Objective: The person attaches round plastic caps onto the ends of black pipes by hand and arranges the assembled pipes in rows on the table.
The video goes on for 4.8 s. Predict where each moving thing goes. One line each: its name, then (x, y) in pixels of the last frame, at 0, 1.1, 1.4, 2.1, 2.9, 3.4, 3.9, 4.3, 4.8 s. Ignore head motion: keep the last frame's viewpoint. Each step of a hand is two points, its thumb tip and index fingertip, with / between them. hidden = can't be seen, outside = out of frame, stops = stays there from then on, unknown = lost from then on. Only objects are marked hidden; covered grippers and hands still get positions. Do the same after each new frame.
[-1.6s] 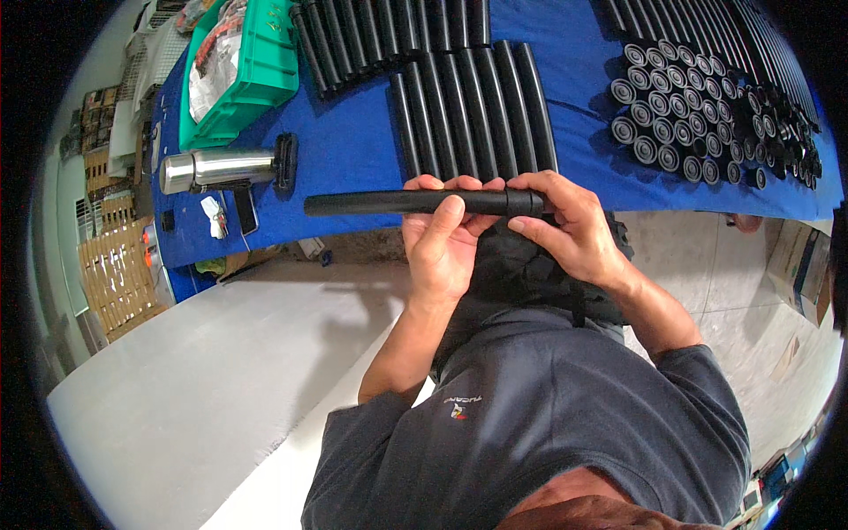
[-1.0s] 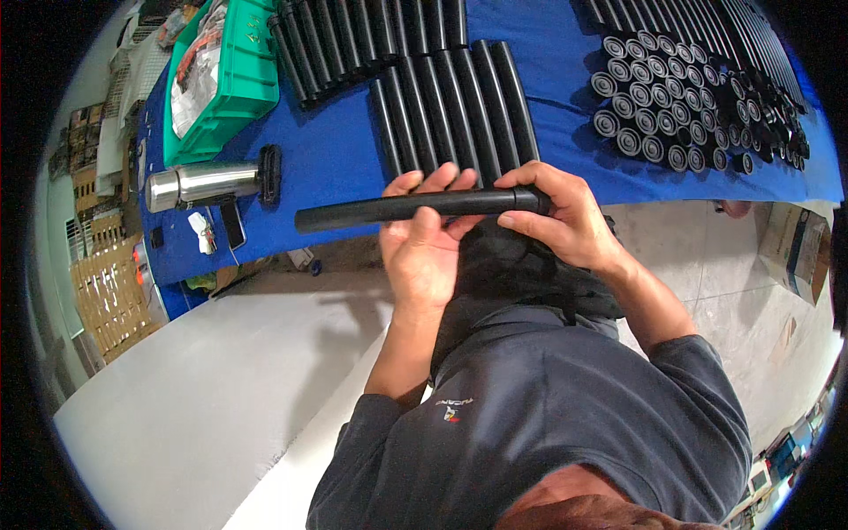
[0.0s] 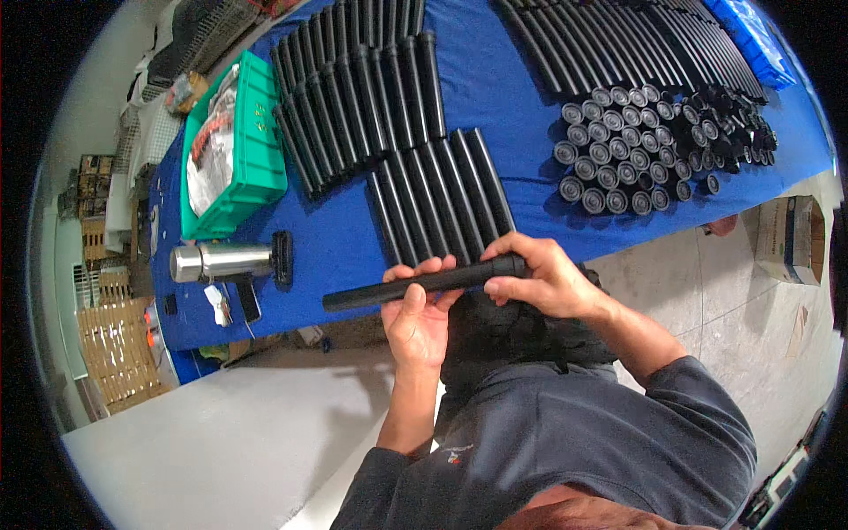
black pipe with end cap: (424, 284) (439, 273) (441, 274) (442, 275) (451, 270) (485, 245) (499, 142) (532, 201) (472, 245)
left hand: (416, 287)/(408, 267) (406, 283)/(402, 263) (407, 282)/(402, 261) (410, 281)/(403, 262) (413, 279)/(411, 263) (379, 277)/(394, 257) (507, 245)/(479, 203) (498, 275)/(483, 235) (427, 272)/(428, 238)
right hand: (490, 284)/(488, 259) (501, 277)/(499, 253) (500, 274)/(500, 249) (511, 284)/(509, 256) (523, 268)/(523, 242) (550, 232)/(548, 191) (486, 197)/(483, 168) (593, 146)/(562, 125) (563, 240)/(562, 201)

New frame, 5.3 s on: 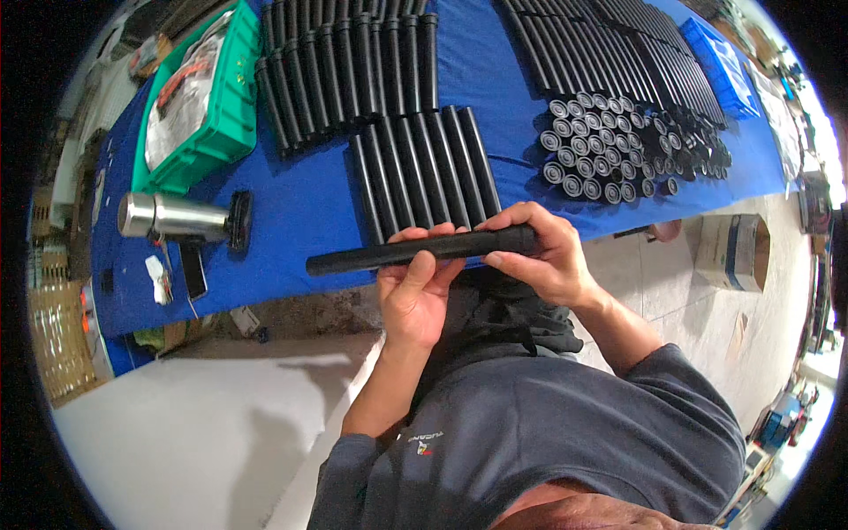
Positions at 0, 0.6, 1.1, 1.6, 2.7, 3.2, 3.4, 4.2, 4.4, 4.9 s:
black pipe with end cap: (424, 249) (314, 219) (340, 185) (351, 167) (350, 178) (345, 177) (348, 177) (405, 120) (421, 110) outside
left hand: (425, 255)/(419, 230) (305, 241)/(299, 210) (320, 206)/(320, 185) (301, 198)/(313, 178) (289, 205)/(311, 189) (303, 205)/(315, 190) (305, 204)/(313, 190) (375, 204)/(345, 169) (419, 194)/(388, 151) (312, 207)/(307, 200)
right hand: (491, 255)/(492, 224) (387, 220)/(370, 183) (402, 189)/(394, 166) (396, 183)/(383, 149) (385, 184)/(376, 157) (397, 172)/(391, 152) (396, 168)/(393, 145) (423, 107)/(413, 108) (423, 111)/(411, 116) outside

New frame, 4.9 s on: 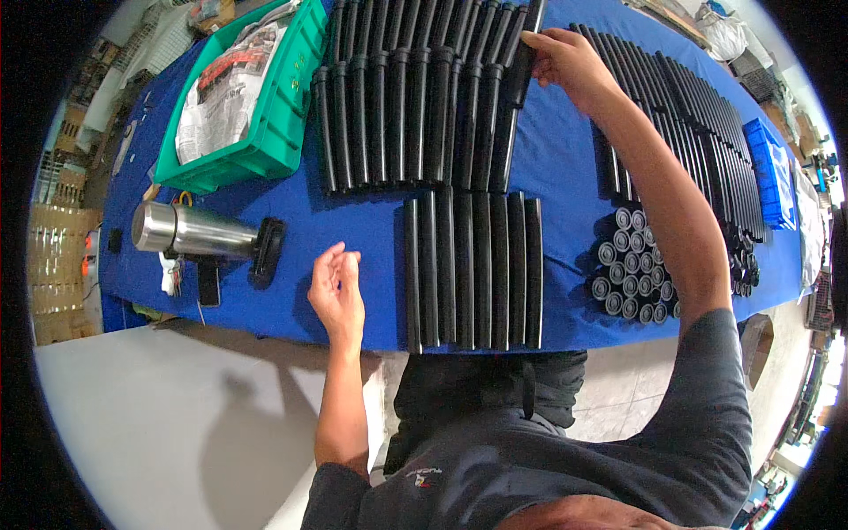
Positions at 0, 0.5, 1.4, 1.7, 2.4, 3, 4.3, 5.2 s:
black pipe with end cap: (526, 46) (483, 36) (507, 37) (517, 38) (517, 38) (517, 38) hidden hidden
black pipe: (412, 276) (412, 276) (412, 276) (412, 276) (412, 276) (412, 276) (412, 276) (427, 343)
round black plastic cap: hidden hidden hidden hidden hidden (704, 243) (573, 206) (573, 206)
left hand: (346, 257)/(342, 246) (352, 272)/(346, 262) (351, 264)/(348, 258) (342, 252)/(341, 245) (335, 247)/(334, 240) (340, 246)/(337, 239) (402, 280)/(385, 246) (425, 369)/(418, 336)
right hand: (522, 35)/(520, 48) (490, 45)/(487, 34) (495, 22)/(502, 33) (596, 105)/(603, 98) (720, 242)/(727, 228) (700, 247)/(712, 236) (499, 235)/(500, 228) (469, 350)/(420, 329)

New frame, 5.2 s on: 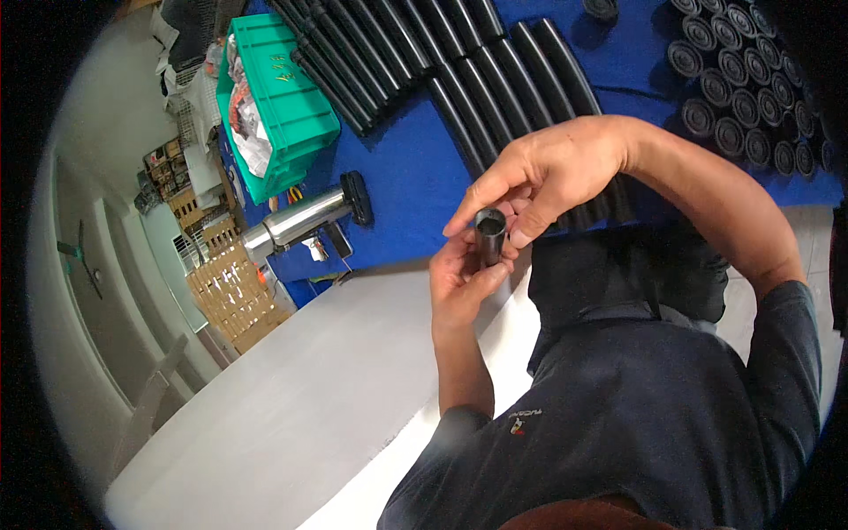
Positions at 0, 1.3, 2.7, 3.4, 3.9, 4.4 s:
black pipe: (490, 241) (459, 201) (493, 222) (486, 248) (454, 216) (419, 191)
left hand: (502, 268)/(495, 230) (464, 230)/(443, 217) (498, 250)/(473, 222) (465, 255)/(485, 234) (429, 229)/(410, 215) (424, 208)/(410, 155)
right hand: (516, 248)/(454, 237) (494, 212)/(452, 190) (531, 229)/(475, 215) (527, 266)/(474, 244) (480, 197)/(468, 180) (462, 153)/(457, 153)

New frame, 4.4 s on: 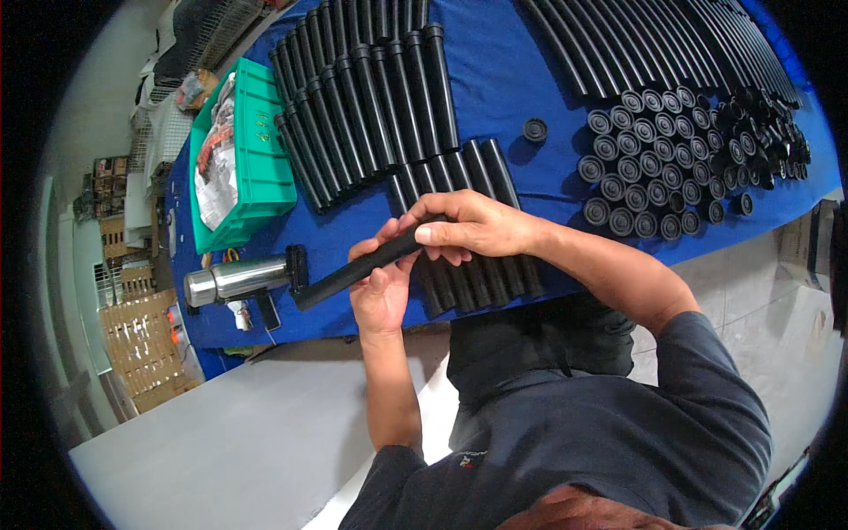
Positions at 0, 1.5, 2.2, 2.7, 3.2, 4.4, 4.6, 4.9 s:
black pipe: (371, 262) (357, 261) (370, 240) (368, 242) (381, 236) (386, 253) stops
round black plastic cap: (534, 131) (419, 183) (437, 200) (434, 206) (455, 196) (451, 213) (446, 218) (448, 211)
left hand: (375, 276)/(369, 231) (357, 261)/(357, 238) (377, 240)/(369, 223) (383, 235)/(374, 223) (386, 240)/(376, 211) (374, 269)/(367, 248) stops
right hand: (418, 232)/(407, 235) (423, 200)/(409, 173) (438, 220)/(429, 193) (436, 222)/(425, 193) (438, 219)/(434, 199) (439, 241)/(436, 213) (438, 239)/(426, 211) (435, 234)/(432, 214)

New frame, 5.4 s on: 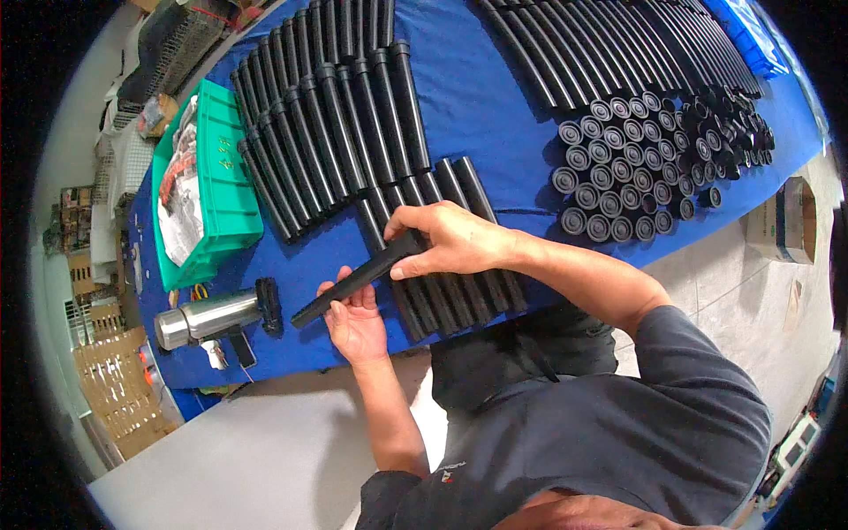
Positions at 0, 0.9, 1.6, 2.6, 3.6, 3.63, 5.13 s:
left hand: (331, 305)/(325, 281) (336, 302)/(332, 280) (337, 308)/(326, 284) (343, 299)/(339, 274) (346, 295)/(346, 270) stops

